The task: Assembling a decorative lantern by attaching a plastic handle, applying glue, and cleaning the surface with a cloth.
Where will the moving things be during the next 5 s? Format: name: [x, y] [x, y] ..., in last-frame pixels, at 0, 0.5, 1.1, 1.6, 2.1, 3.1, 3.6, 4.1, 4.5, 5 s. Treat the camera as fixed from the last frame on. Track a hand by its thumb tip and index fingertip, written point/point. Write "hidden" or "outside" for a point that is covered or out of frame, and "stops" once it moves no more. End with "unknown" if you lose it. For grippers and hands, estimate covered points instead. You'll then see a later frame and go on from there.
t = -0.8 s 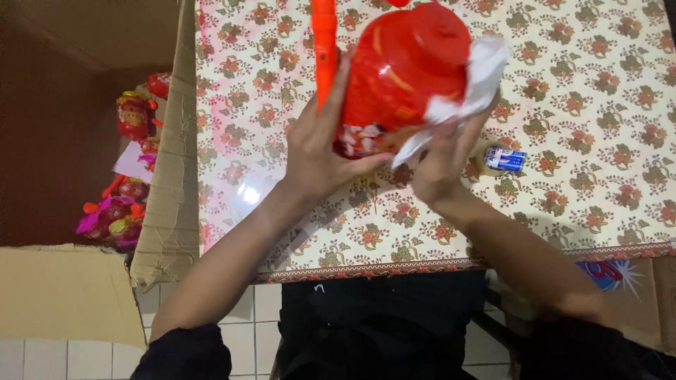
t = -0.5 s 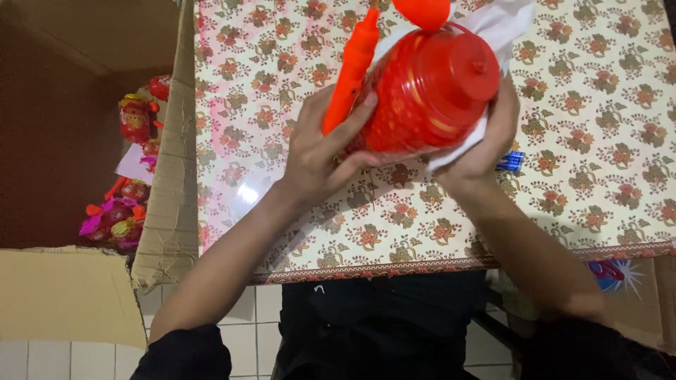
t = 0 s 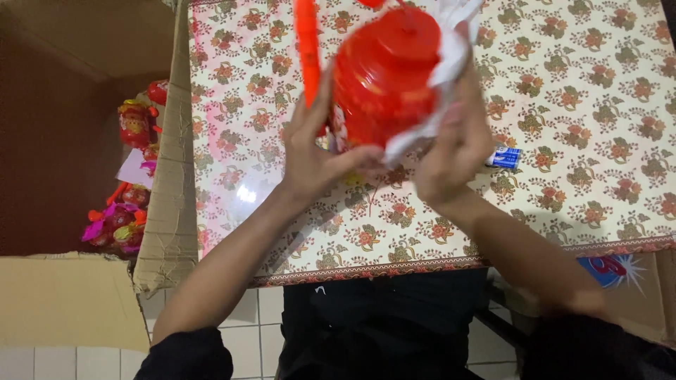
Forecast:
red decorative lantern with orange handle: [386, 82] [376, 79] [357, 92] [352, 88] [389, 80] [384, 83] [381, 86] [366, 97] [368, 119] [375, 137]
white cloth: [446, 69] [424, 58] [402, 91] [439, 69] stops
left hand: [385, 156]/[330, 66] [383, 132]/[331, 69] [336, 123]/[319, 62] [349, 132]/[302, 54] [295, 87]/[233, 44] [258, 81]/[282, 102] [261, 82]/[290, 96] [256, 99]/[281, 116] [282, 79]/[291, 89] [324, 104]/[315, 87]
right hand: [455, 111]/[452, 52] [365, 122]/[374, 112] [402, 100]/[397, 91] [425, 79]/[412, 26] [428, 95]/[428, 15] [423, 83]/[408, 21] [419, 88]/[407, 21] [389, 126]/[388, 30] [369, 103]/[399, 48] [367, 110]/[404, 59]

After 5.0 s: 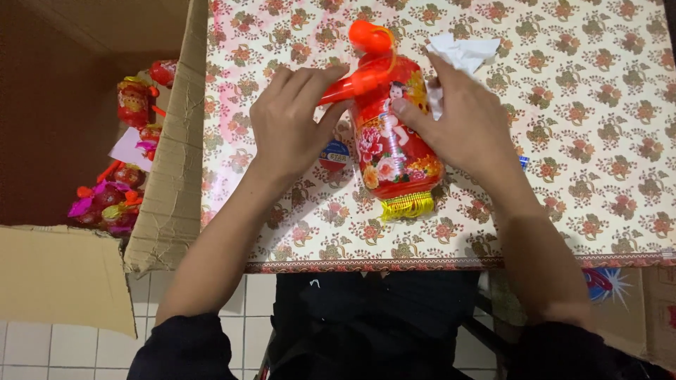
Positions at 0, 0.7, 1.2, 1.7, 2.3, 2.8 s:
red decorative lantern with orange handle: [394, 129] [412, 139] [414, 126] outside outside outside
left hand: [347, 92]/[342, 73] [375, 118]/[366, 87] [373, 103]/[360, 71] outside outside outside
right hand: [390, 101]/[429, 55] [415, 97]/[427, 78] [418, 117]/[444, 65] outside outside outside

